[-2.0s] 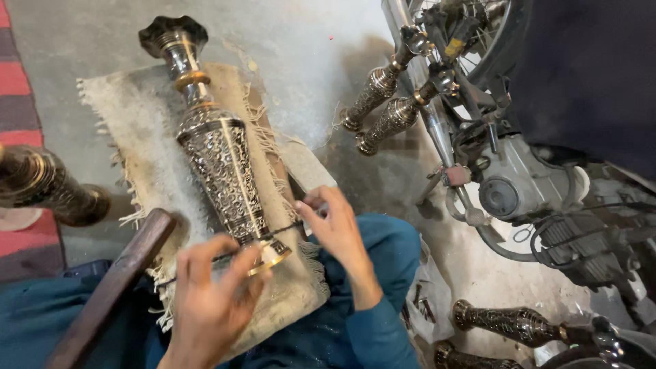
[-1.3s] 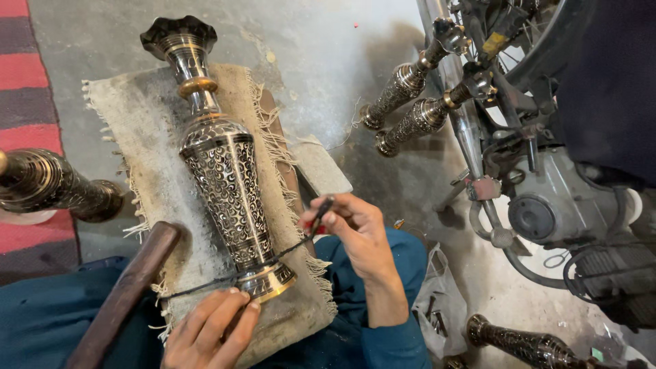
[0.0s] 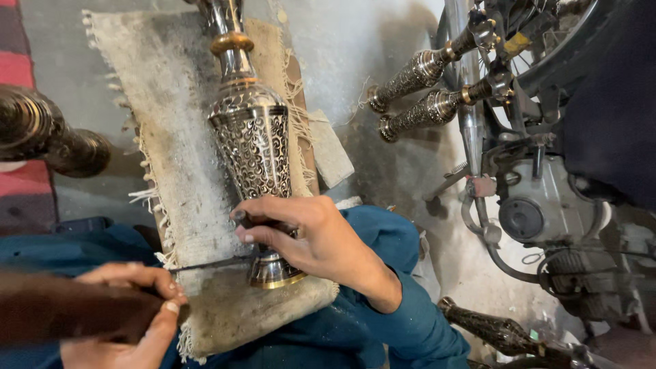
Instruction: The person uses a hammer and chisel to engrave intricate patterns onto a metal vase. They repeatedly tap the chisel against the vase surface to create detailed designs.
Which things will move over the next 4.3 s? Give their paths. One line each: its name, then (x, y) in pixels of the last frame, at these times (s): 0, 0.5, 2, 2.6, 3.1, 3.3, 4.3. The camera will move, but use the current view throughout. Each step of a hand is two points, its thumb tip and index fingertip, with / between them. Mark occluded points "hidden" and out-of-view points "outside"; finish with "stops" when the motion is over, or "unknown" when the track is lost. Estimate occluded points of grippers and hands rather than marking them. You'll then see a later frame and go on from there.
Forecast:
dark wooden mallet stick: (72, 310) (130, 269) (120, 245) (128, 247) (130, 246) (118, 243) (93, 233)
left hand: (174, 305)/(144, 267) (164, 304)/(127, 264) (151, 275)/(122, 198) (135, 284)/(129, 198) (135, 282)/(119, 199) (134, 276)/(121, 197) (133, 276)/(112, 196)

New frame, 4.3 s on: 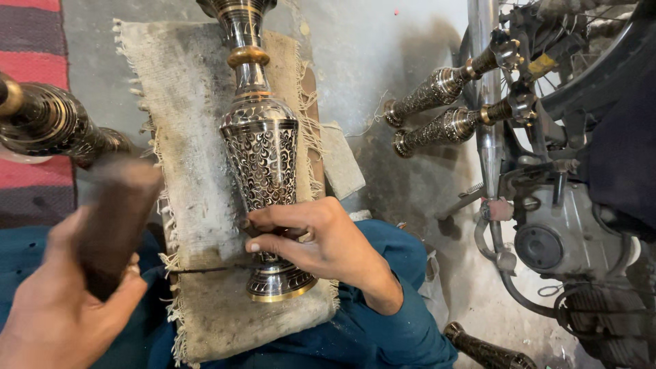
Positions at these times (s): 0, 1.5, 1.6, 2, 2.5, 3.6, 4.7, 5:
dark wooden mallet stick: (111, 234) (130, 242) (139, 245) (118, 236) (144, 241) (156, 231) (126, 249) (109, 270)
small metal chisel: (250, 228) (264, 224) (266, 223) (268, 224) (273, 224) (279, 226) (332, 217) (315, 228)
left hand: (145, 275)/(132, 197) (131, 275)/(129, 190) (132, 275)/(139, 194) (127, 279)/(140, 187) (132, 271)/(156, 188) (143, 259)/(180, 177) (190, 258)/(179, 214) (321, 290)/(320, 272)
right hand: (251, 247)/(249, 221) (268, 243)/(261, 217) (270, 246)/(264, 217) (273, 239)/(264, 212) (279, 239)/(270, 214) (285, 240)/(280, 217) (335, 216)/(327, 204) (323, 236)/(315, 222)

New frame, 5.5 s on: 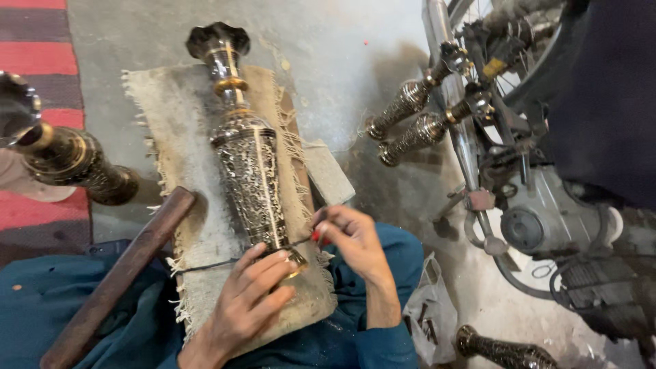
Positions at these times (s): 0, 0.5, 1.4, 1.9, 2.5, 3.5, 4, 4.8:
dark wooden mallet stick: (121, 279) (134, 272) (158, 266) (148, 254) (150, 258) (148, 241) (153, 251) (131, 236)
small metal chisel: (318, 225) (253, 221) (229, 215) (228, 216) (230, 215) (231, 216) (235, 216) (237, 216)
left hand: (284, 295)/(285, 290) (144, 291)/(123, 256) (157, 304)/(141, 249) (150, 290)/(129, 219) (152, 287)/(147, 217) (158, 277)/(133, 210) (152, 284)/(147, 211) (145, 275)/(107, 211)
right hand: (321, 227)/(317, 218) (255, 236)/(248, 219) (228, 230)/(226, 209) (227, 233)/(225, 212) (228, 234)/(229, 215) (230, 233)/(230, 216) (235, 230)/(232, 212) (237, 232)/(236, 213)

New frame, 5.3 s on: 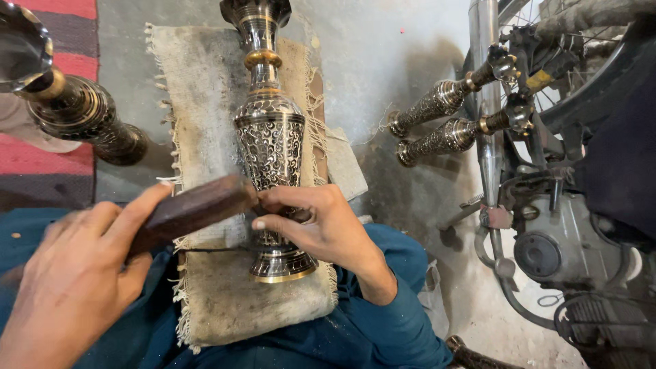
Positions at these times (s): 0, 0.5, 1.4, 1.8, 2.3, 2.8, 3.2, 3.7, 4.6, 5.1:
dark wooden mallet stick: (154, 225) (151, 222) (155, 217) (161, 214) (160, 207) (162, 199) (170, 198) (158, 198) (149, 212) (141, 230)
small metal chisel: (259, 207) (261, 206) (266, 205) (268, 206) (270, 204) (271, 206) (274, 206) (284, 205) (325, 232) (323, 231)
left hand: (144, 259)/(162, 181) (139, 257)/(160, 177) (141, 246)/(159, 167) (136, 250)/(165, 172) (136, 244)/(160, 157) (145, 238)/(159, 153) (136, 232)/(172, 153) (118, 240)/(154, 162) (167, 230)/(152, 179) (315, 279)/(328, 259)
right hand: (258, 224)/(261, 202) (262, 224)/(261, 202) (267, 224)/(265, 200) (271, 225)/(267, 201) (273, 223)/(267, 198) (276, 222)/(272, 199) (278, 222)/(271, 200) (293, 204)/(289, 192) (327, 237)/(322, 223) (326, 238)/(322, 228)

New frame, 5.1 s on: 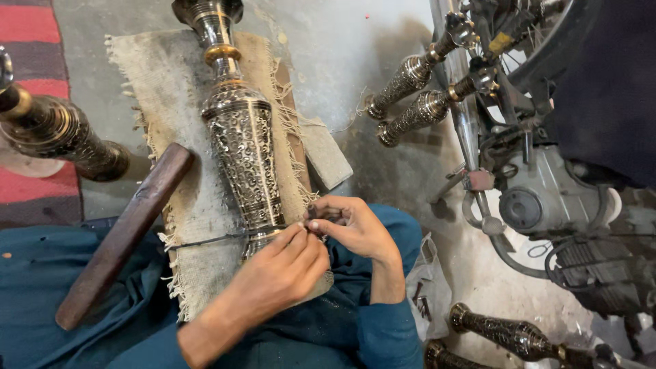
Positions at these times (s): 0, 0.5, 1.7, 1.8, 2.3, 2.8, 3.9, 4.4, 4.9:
dark wooden mallet stick: (125, 236) (125, 236) (149, 241) (153, 245) (146, 234) (129, 233) (141, 226) (143, 223) (133, 214)
small metal chisel: (310, 217) (329, 202) (233, 191) (233, 191) (230, 190) (228, 194) (234, 193) stops
left hand: (306, 263)/(315, 241) (262, 262)/(232, 226) (163, 280)/(133, 228) (162, 281)/(135, 231) (155, 270)/(134, 194) (144, 263)/(129, 188) (150, 257)/(141, 183) (145, 255)/(129, 183) (146, 253)/(134, 181)
right hand: (313, 224)/(309, 215) (331, 203)/(327, 191) (232, 208)/(234, 183) (232, 207)/(235, 183) (229, 208)/(234, 189) (228, 211)/(230, 191) (234, 211)/(235, 194) stops

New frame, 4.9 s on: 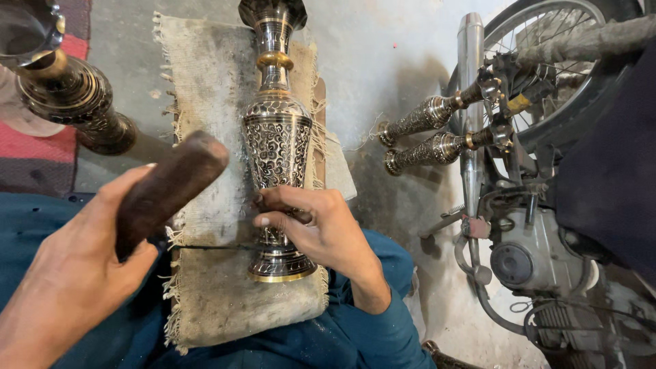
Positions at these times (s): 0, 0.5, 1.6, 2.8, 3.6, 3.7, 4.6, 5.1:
dark wooden mallet stick: (152, 205) (157, 215) (157, 213) (168, 202) (172, 201) (162, 183) (174, 187) (187, 175)
small metal chisel: (260, 203) (264, 205) (267, 207) (273, 208) stops
left hand: (151, 246)/(158, 169) (141, 244)/(155, 167) (134, 246)/(157, 164) (146, 237)/(173, 155) (134, 229)/(181, 153) (145, 224)/(183, 148) (136, 218)/(186, 141) (158, 211)/(204, 130)
right hand: (260, 222)/(262, 202) (264, 222)/(259, 199) (268, 227)/(267, 202) (274, 225)/(271, 203) stops

